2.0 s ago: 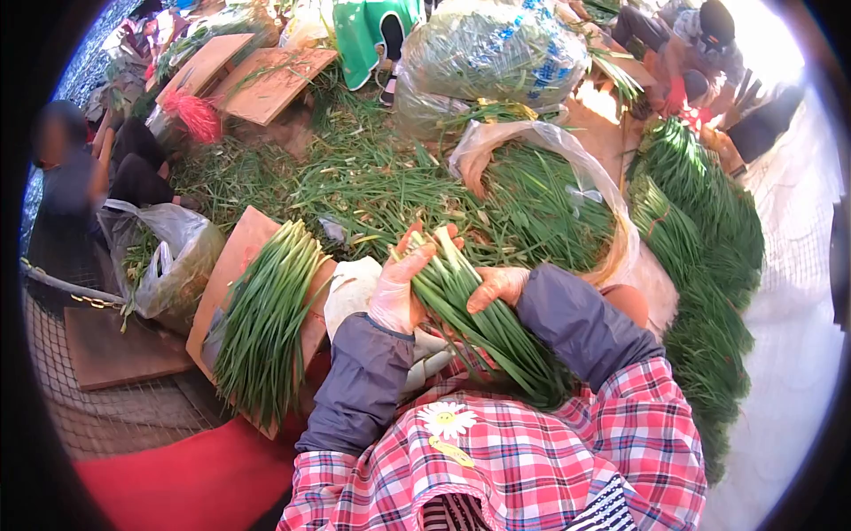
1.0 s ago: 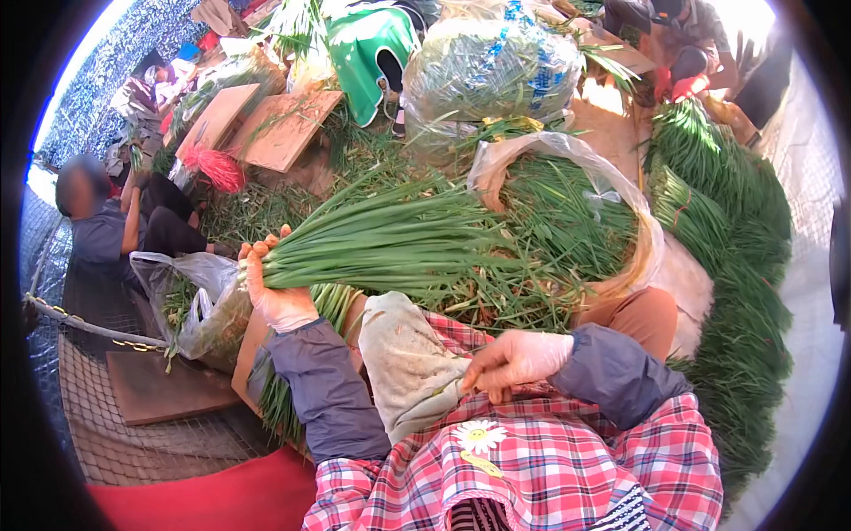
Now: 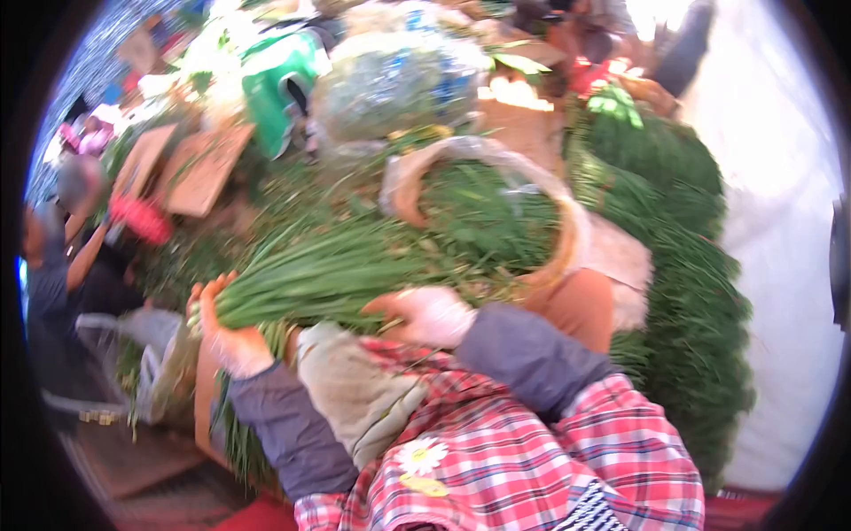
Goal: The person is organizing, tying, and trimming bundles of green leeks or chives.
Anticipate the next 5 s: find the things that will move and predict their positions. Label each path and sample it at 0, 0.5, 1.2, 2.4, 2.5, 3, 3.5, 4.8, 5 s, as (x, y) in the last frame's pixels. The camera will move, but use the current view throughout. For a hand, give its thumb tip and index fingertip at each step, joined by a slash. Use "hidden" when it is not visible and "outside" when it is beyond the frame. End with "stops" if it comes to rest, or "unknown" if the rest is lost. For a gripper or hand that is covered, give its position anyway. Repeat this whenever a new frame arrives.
bunch of cleaned green chives: (312, 275) (338, 282) (331, 316) (418, 286) (391, 255) (370, 254) (342, 267) (380, 289) (389, 287)
left hand: (210, 293)/(205, 282) (228, 292)/(221, 281) (207, 344)/(198, 329) (477, 382)/(490, 372) (478, 396)/(489, 383) (346, 390)/(348, 374) (307, 277)/(287, 261) (320, 285)/(321, 278) (331, 283)/(330, 280)
right hand: (389, 337)/(373, 308) (469, 343)/(465, 335) (463, 227)/(460, 222) (463, 285)/(392, 305) (437, 310)/(395, 320) (401, 298)/(380, 295) (394, 334)/(374, 322) (443, 365)/(415, 351) (452, 367)/(421, 350)

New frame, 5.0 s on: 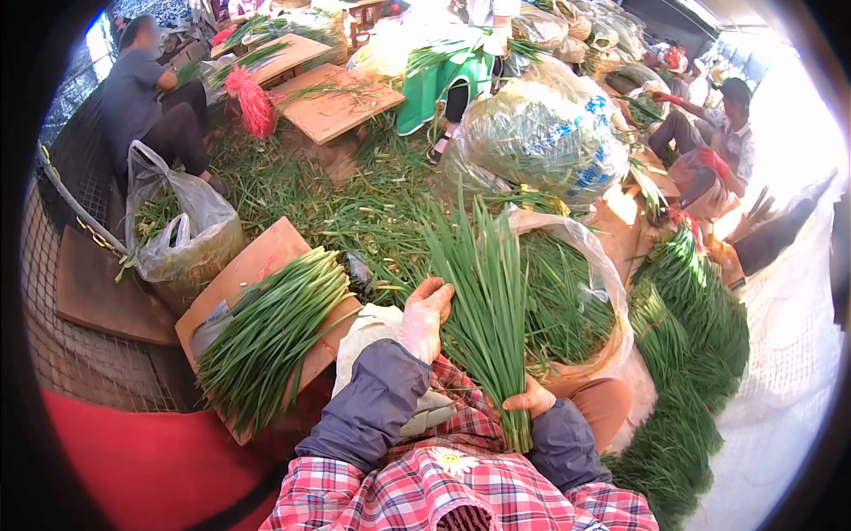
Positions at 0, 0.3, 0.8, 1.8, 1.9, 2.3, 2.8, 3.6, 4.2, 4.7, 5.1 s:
bunch of cleaned green chives: (492, 316) (486, 320) (495, 323) (508, 342) (533, 327) (525, 233) (245, 197) (275, 298) hidden hidden hidden
left hand: (447, 285)/(445, 281) (397, 224)/(384, 210) (462, 223)/(463, 223) (460, 217)/(465, 225) (441, 240)/(439, 246) (289, 341)/(288, 332) (304, 348)/(299, 317) (290, 323)/(265, 279) (295, 328)/(271, 278) (286, 314)/(271, 275) (308, 341)/(278, 285)
right hand: (509, 406)/(482, 380) (513, 414)/(488, 390) (519, 415)/(494, 393) (521, 411)/(500, 392) (536, 401)/(519, 391) (530, 287)/(514, 274) (283, 234)/(268, 210) (313, 247)/(304, 240) (348, 305)/(343, 301) (313, 306)/(311, 297) (326, 311)/(331, 300)

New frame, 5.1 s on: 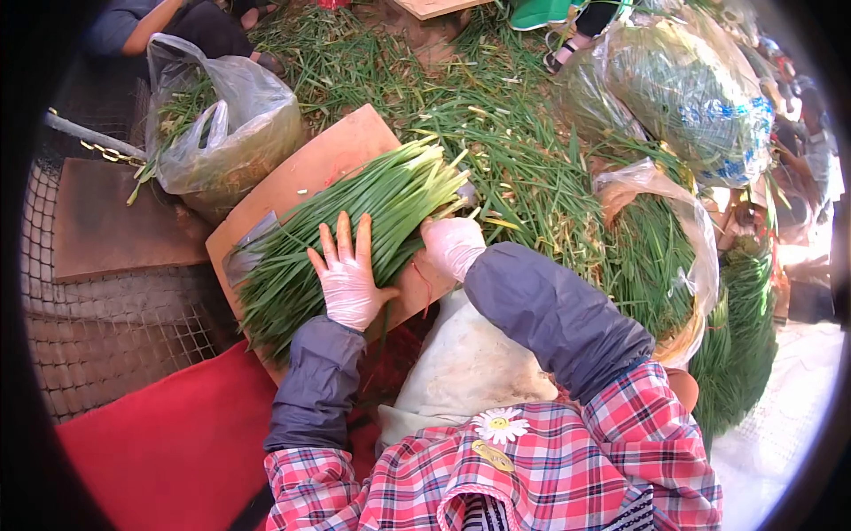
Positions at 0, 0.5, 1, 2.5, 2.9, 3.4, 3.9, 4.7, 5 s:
bunch of untrimmed green chives: hidden hidden hidden (674, 270) (614, 302) (634, 294) (635, 286) (639, 354) (635, 314)
left hand: (393, 292)/(361, 216) (388, 285)/(369, 216) (395, 293)/(376, 221) (666, 289)/(644, 263) (618, 290)/(611, 275) (639, 299)/(630, 277) (641, 287)/(628, 266) (653, 317)/(653, 283) (607, 231)/(609, 186)
right hand: (423, 253)/(431, 236) (464, 204)/(457, 184) (521, 260)/(508, 249) (670, 291)/(663, 272) (633, 242)/(634, 238) (586, 207)/(580, 188) (665, 251)/(673, 247) (662, 344)/(652, 322) (778, 383)/(777, 346)

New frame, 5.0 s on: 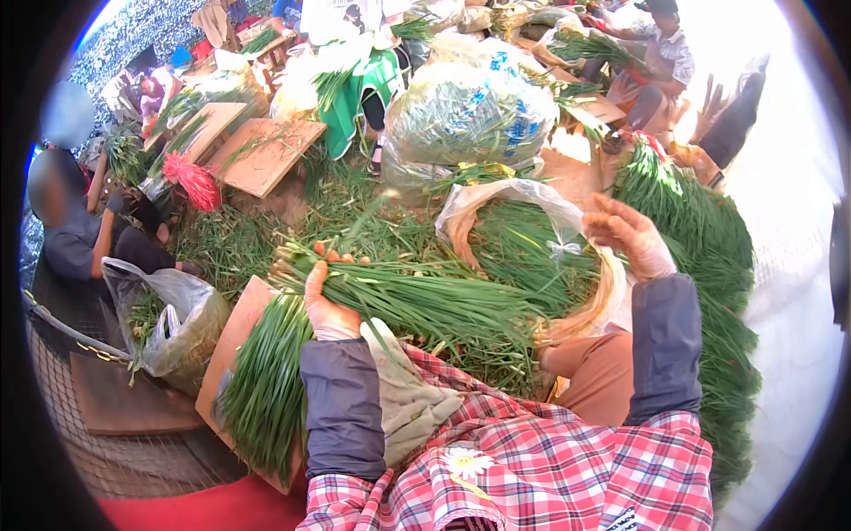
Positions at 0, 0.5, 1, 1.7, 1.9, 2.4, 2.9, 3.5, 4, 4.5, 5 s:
bunch of untrimmed green chives: (406, 295) (430, 313) (478, 269) (479, 335) (497, 327) (546, 240) (431, 312) (429, 350) (385, 371) (395, 361) (404, 378)
left hand: (320, 266)/(318, 244) (362, 262)/(368, 241) (427, 326)/(402, 309) (462, 323)/(452, 294) (449, 326)/(449, 309) (434, 326)/(426, 296) (465, 320)/(476, 330) (433, 418)/(426, 383) (378, 433)/(371, 412) (390, 425)/(381, 398) (367, 431)/(373, 384)
right hand: (610, 220)/(596, 200) (475, 379)/(460, 328) (480, 291)/(491, 287) (513, 365)/(523, 364) (557, 373)/(563, 370) (631, 281)/(625, 277) (458, 368)/(465, 344) (465, 281)/(446, 282) (504, 319)/(506, 298) (474, 279)/(473, 281) (441, 328)/(426, 318)

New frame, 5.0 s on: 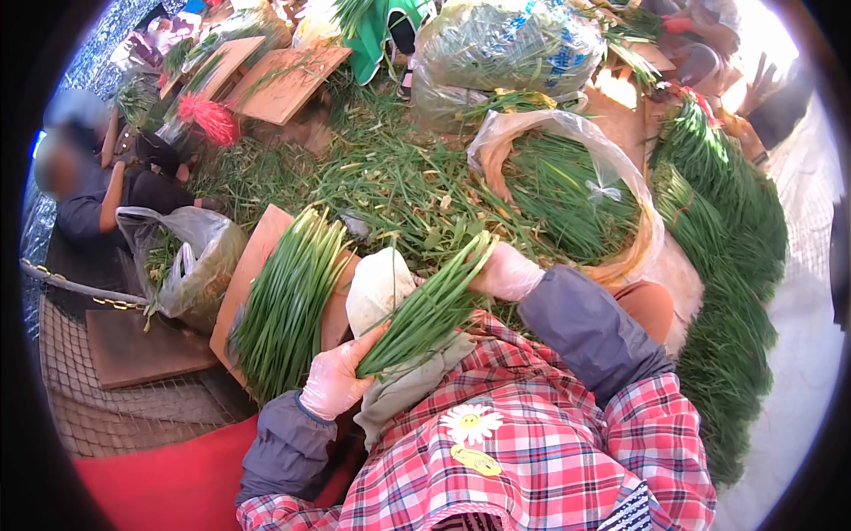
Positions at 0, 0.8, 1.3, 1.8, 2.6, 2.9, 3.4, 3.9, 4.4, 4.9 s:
bunch of untrimmed green chives: (419, 319) (403, 343) (405, 352) (404, 326) (405, 329) (394, 323) (399, 315) (397, 327) (387, 336) (401, 327)
left hand: (373, 377)/(383, 325) (351, 370)/(378, 328) (346, 370)/(366, 320) (383, 383)/(383, 366) (392, 390)/(391, 378) (382, 380)/(383, 370) (387, 384)/(388, 370) (386, 384)/(383, 367) (365, 391)/(367, 379) (384, 386)/(381, 345)
right hand: (465, 263)/(449, 251) (458, 294)/(459, 284) (443, 328)/(436, 314) (524, 281)/(523, 261) (484, 233)/(475, 233) (483, 271)/(490, 245) (515, 245)/(517, 246) (443, 296)/(440, 282) (545, 259)/(551, 245) (433, 235)/(423, 235)

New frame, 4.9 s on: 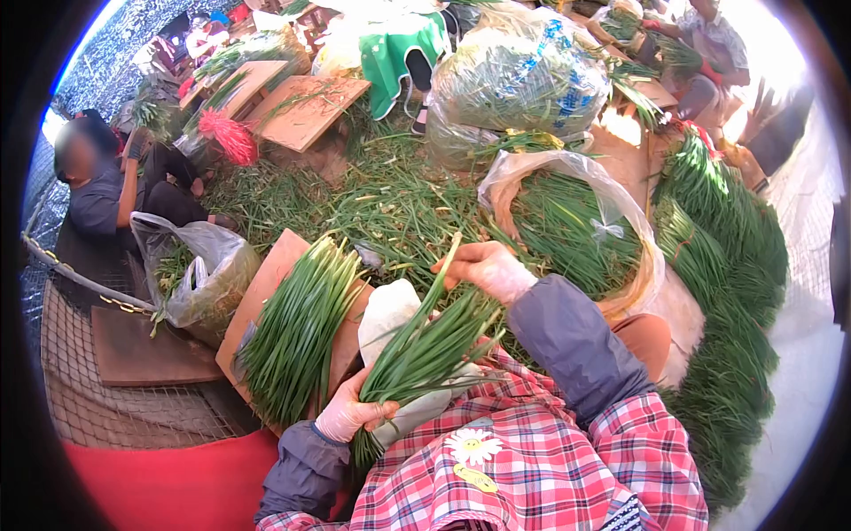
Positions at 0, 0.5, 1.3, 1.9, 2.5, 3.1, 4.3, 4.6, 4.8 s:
bunch of untrimmed green chives: (415, 352) (421, 352) (420, 327) (415, 327) (372, 306) (376, 316) (410, 312) (413, 303) (420, 314)
left hand: (396, 405)/(395, 368) (394, 407)/(397, 376) (404, 381)/(409, 378) (397, 378)/(403, 375) (361, 356)/(369, 362) (384, 371)/(391, 359) (410, 349)/(414, 344) (409, 347)/(415, 346) (410, 359)/(417, 359)
right hand: (448, 269)/(439, 268) (496, 300)/(483, 278) (503, 277)/(501, 283) (492, 276)/(484, 258) (502, 333)/(498, 275) (418, 342)/(408, 333) (431, 328)/(433, 308) (455, 293)/(447, 298) (490, 257)/(478, 262)

